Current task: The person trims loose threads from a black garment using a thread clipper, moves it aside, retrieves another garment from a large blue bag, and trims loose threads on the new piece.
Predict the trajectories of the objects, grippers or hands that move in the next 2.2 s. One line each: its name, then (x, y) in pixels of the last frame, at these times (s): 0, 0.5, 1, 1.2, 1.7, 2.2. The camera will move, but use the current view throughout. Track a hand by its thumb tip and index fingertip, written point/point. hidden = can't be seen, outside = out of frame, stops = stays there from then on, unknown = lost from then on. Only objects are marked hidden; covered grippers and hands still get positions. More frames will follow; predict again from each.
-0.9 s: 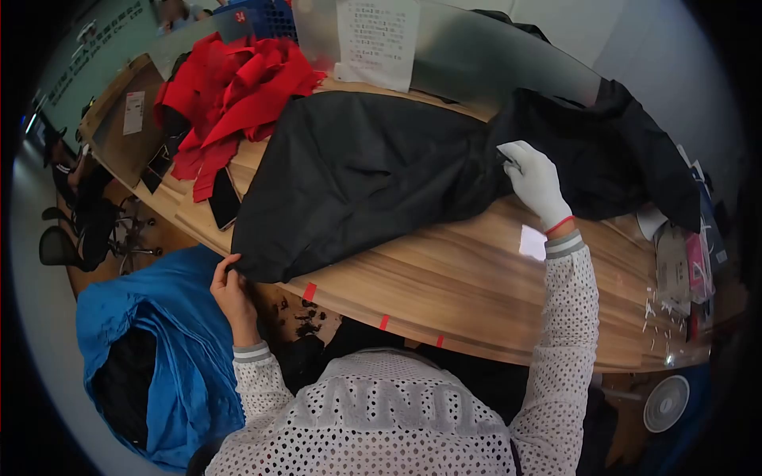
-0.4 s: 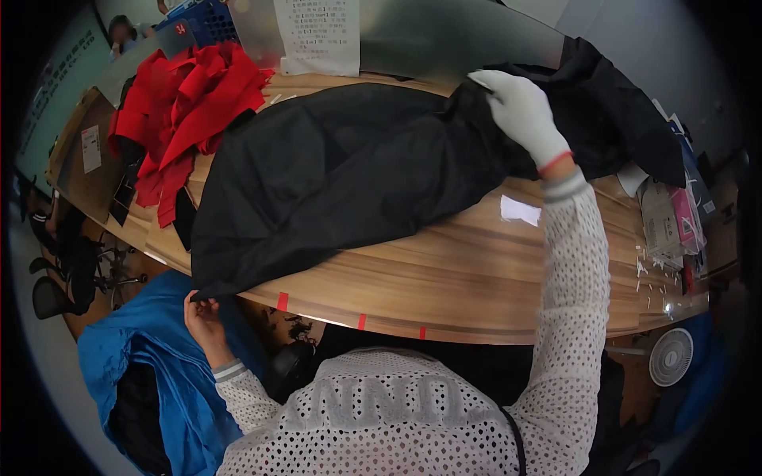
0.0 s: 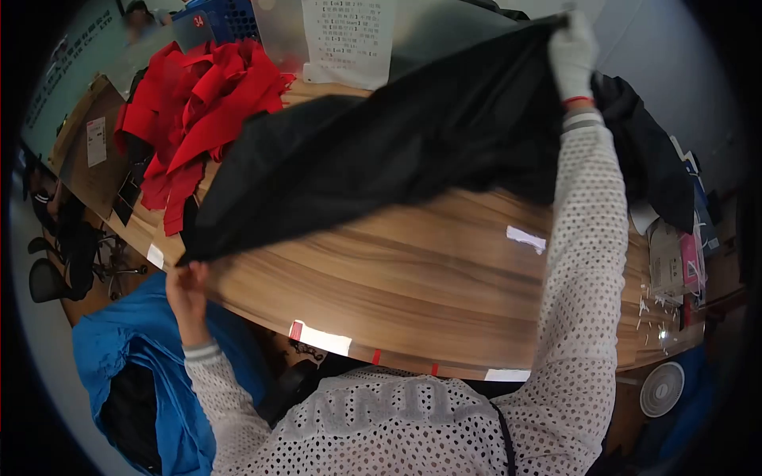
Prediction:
black garment: (387, 149) (381, 183) (334, 182) (365, 185) (347, 181) (305, 202)
small metal thread clipper: (558, 183) (578, 221) (337, 254) (366, 247) (405, 224) (289, 286)
left hand: (177, 266)/(183, 259) (256, 264)/(259, 249) (225, 260)/(220, 255) (236, 258)/(228, 249) (272, 286)/(272, 278) (246, 282)/(232, 264)
right hand: (563, 22)/(561, 22) (578, 227)/(577, 209) (339, 267)/(338, 252) (368, 259)/(371, 238) (403, 227)/(403, 214) (298, 297)/(281, 280)

